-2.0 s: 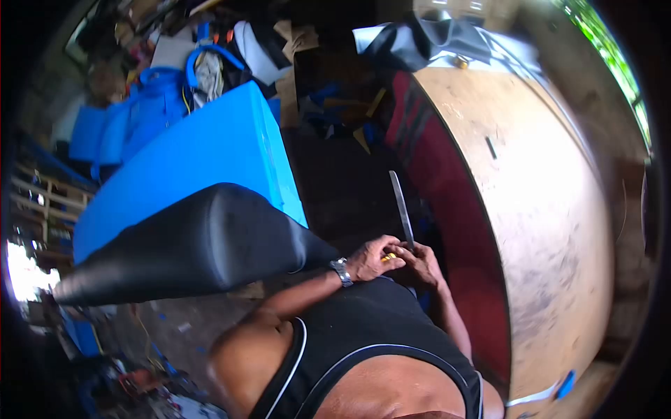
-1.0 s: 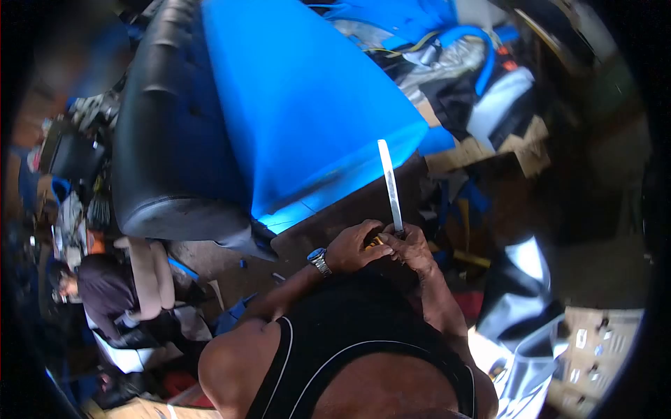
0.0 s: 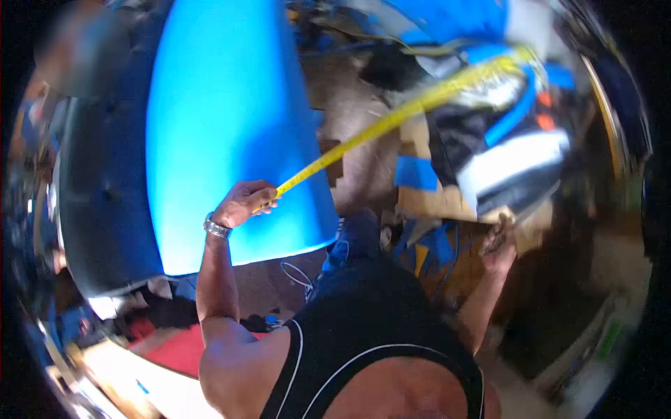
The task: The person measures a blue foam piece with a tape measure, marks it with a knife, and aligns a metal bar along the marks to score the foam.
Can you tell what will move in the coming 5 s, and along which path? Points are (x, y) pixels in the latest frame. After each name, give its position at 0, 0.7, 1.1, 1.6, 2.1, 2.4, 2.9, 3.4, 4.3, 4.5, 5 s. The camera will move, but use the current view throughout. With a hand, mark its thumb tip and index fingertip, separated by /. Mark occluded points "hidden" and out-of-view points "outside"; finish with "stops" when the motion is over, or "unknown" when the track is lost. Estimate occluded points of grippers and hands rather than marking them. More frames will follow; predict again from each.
long-bladed knife: (507, 222) (364, 20) (275, 18) (252, 49) (227, 70) (199, 92) (202, 134) (204, 144) (213, 72) (205, 67) (217, 120)
yellow and black tape measure: (262, 201) (295, 248) (365, 218) (356, 190) (335, 156) (328, 160) (325, 165) (325, 170) (344, 145) (339, 132) (345, 143)
left hand: (274, 189)/(277, 198) (264, 247)/(283, 236) (342, 224)/(344, 215) (337, 194)/(340, 187) (314, 162)/(318, 156) (306, 169)/(314, 157) (306, 172)/(314, 164) (304, 176)/(311, 165) (321, 149)/(327, 148) (312, 136)/(324, 136) (316, 146)/(337, 147)
right hand: (511, 222)/(502, 217) (365, 33)/(366, 38) (292, 35)/(291, 38) (276, 58)/(273, 62) (247, 68)/(244, 75) (221, 77)/(221, 81) (198, 117)/(198, 112) (199, 128)/(200, 125) (210, 54)/(206, 60) (204, 50)/(201, 55) (215, 104)/(212, 106)

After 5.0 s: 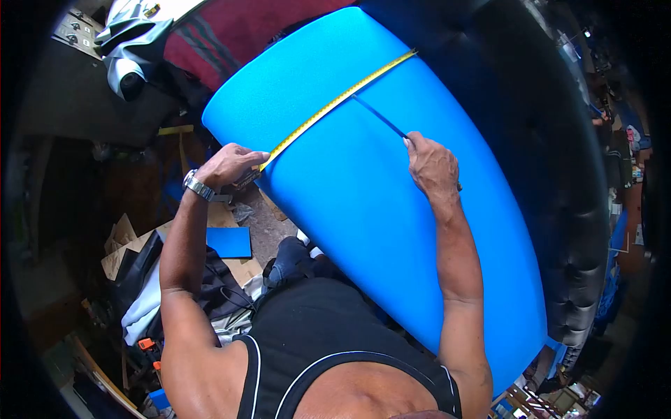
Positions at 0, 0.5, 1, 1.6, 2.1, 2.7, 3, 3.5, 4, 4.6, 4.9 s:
long-bladed knife: (394, 127) (387, 123) (404, 106) (508, 312) (481, 380) (511, 337) (513, 309) (514, 300) (514, 296) (541, 338) (490, 412)
yellow and black tape measure: (245, 176) (247, 177) (251, 167) (292, 256) (433, 348) (451, 345) (449, 342) (444, 344) (444, 338) (450, 333) (466, 375)
left hand: (267, 153)/(255, 170) (266, 152)/(258, 169) (270, 144)/(265, 159) (308, 238)/(306, 243) (455, 335)/(438, 338) (471, 326)/(452, 335) (466, 323)/(449, 330) (462, 325)/(444, 331) (460, 318)/(444, 328) (464, 319)/(452, 322) (479, 370)/(469, 364)
right hand: (408, 142)/(413, 141) (402, 137)/(408, 136) (423, 119)/(424, 119) (505, 329)/(505, 327) (474, 390)/(475, 388) (511, 350)/(511, 347) (518, 318)/(518, 315) (518, 309)/(519, 306) (518, 303)/(518, 301) (537, 350)/(539, 348) (484, 414)/(484, 412)

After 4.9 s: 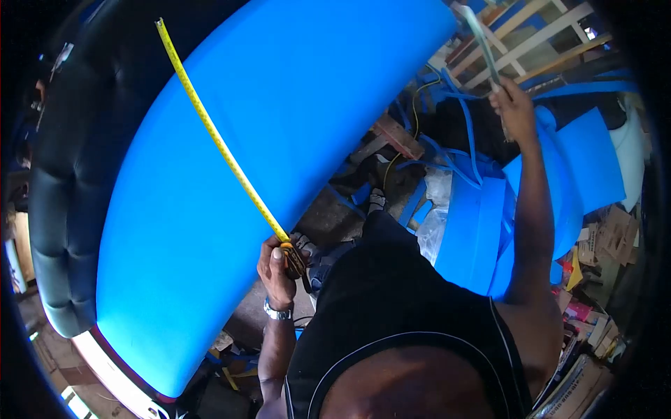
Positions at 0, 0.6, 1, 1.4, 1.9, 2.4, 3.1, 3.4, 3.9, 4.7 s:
long-bladed knife: (491, 65) (533, 124) (531, 95) (504, 32) (464, 2) outside outside outside outside (470, 1)
yellow and black tape measure: (292, 261) (437, 138) (465, 105) (471, 61) (455, 63) (460, 65) (459, 66) (458, 65) (456, 64) (475, 125)
left hand: (273, 248)/(287, 237) (448, 125)/(430, 124) (467, 92)/(453, 96) (467, 46)/(461, 57) (448, 47)/(445, 56) (451, 48)/(450, 57) (450, 50)/(450, 58) (450, 48)/(447, 57) (449, 49)/(447, 58) (488, 119)/(460, 111)
right hand: (494, 85)/(491, 79) (536, 141)/(532, 135) (534, 111)/(530, 107) (516, 45)/(510, 42) (477, 3)/(472, 0) outside outside outside outside (476, 12)/(479, 17)

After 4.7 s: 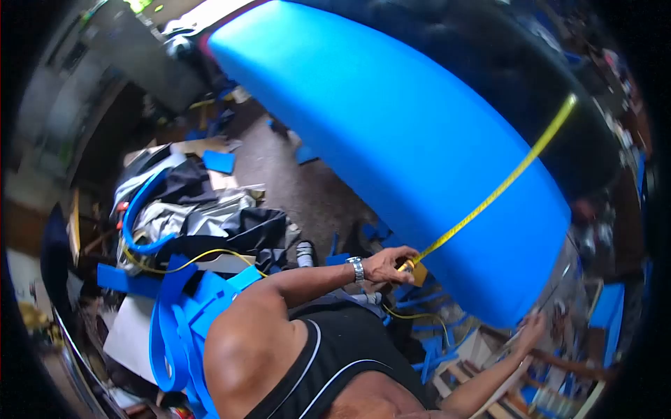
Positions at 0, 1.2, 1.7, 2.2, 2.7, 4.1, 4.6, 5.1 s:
long-bladed knife: (545, 302) (229, 59) (189, 25) (242, 17) (244, 12) hidden hidden (225, 11)
yellow and black tape measure: (404, 270) (190, 175) (167, 147) (158, 69) (190, 27) (197, 16) stops
left hand: (412, 281)/(417, 256) (183, 163)/(188, 161) (160, 145)/(165, 143) (157, 63)/(160, 63) (190, 24)/(190, 21) unknown
right hand: (535, 311)/(529, 318) (226, 67)/(230, 66) (188, 26)/(189, 27) (241, 11)/(245, 14) (240, 12)/(245, 14) unknown

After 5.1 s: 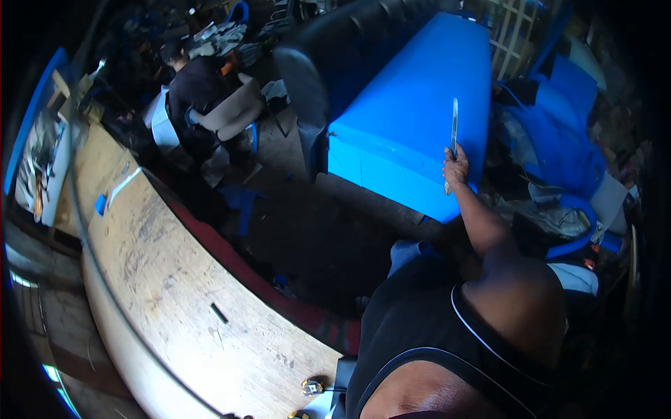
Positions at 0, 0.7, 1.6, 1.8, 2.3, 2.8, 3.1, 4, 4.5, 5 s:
long-bladed knife: (454, 140) (524, 170) (473, 202) (468, 213) (452, 191) (439, 183) (439, 187) (456, 204) (491, 220) (557, 251)
long metal bar: (109, 288) (431, 47) (427, 60) (427, 66) (431, 74) (435, 73) (431, 76) (438, 66) (440, 62) (449, 65)
left hand: (248, 416)/(233, 410) (416, 107)/(398, 119) (396, 95)/(397, 96) (401, 100)/(398, 104) (409, 111)/(404, 115) (421, 119)/(413, 101) (419, 119)/(410, 103) (419, 105)/(410, 93) (435, 96)/(426, 83) (437, 92)/(423, 82)
right hand: (445, 149)/(450, 144) (512, 180)/(517, 178) (459, 201)/(464, 205) (457, 209)/(463, 213) (440, 191)/(447, 193) (427, 184)/(434, 184) (426, 188)/(434, 189) (444, 202)/(448, 206) (478, 220)/(482, 223) (550, 248)/(551, 254)

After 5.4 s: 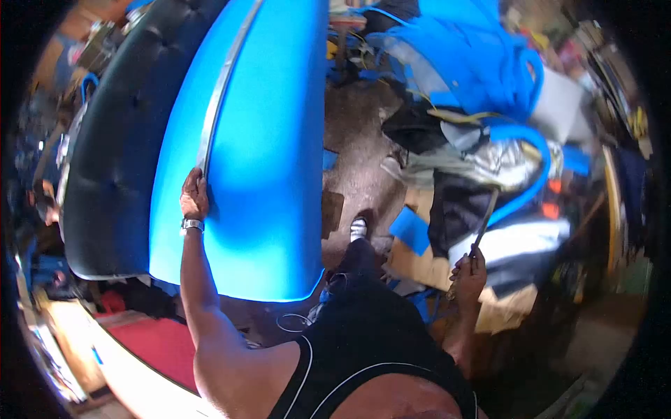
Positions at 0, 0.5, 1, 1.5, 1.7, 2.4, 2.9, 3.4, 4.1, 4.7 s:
long-bladed knife: (479, 237) (408, 49) outside (248, 13) (245, 16) (237, 14) outside (200, 146) (213, 243) (216, 262)
long metal bar: (213, 113) (222, 100) (228, 100) (236, 85) (239, 90) (234, 104) (235, 126) (220, 166) (220, 166) (221, 177)
left hand: (202, 180)/(198, 171) (198, 180)/(188, 171) (209, 184)/(191, 182) (218, 190)/(198, 186) (218, 197)/(199, 192) (221, 193)/(203, 197) (274, 270)/(276, 294) (282, 280)/(278, 295) (232, 314)/(244, 320) (218, 292)/(230, 305)
right hand: (466, 256)/(472, 245) (406, 67)/(406, 64) outside (262, 4)/(246, 3) (260, 8)/(244, 9) (255, 6)/(243, 7) outside (202, 126)/(199, 126) (207, 227)/(205, 225) (211, 250)/(211, 242)

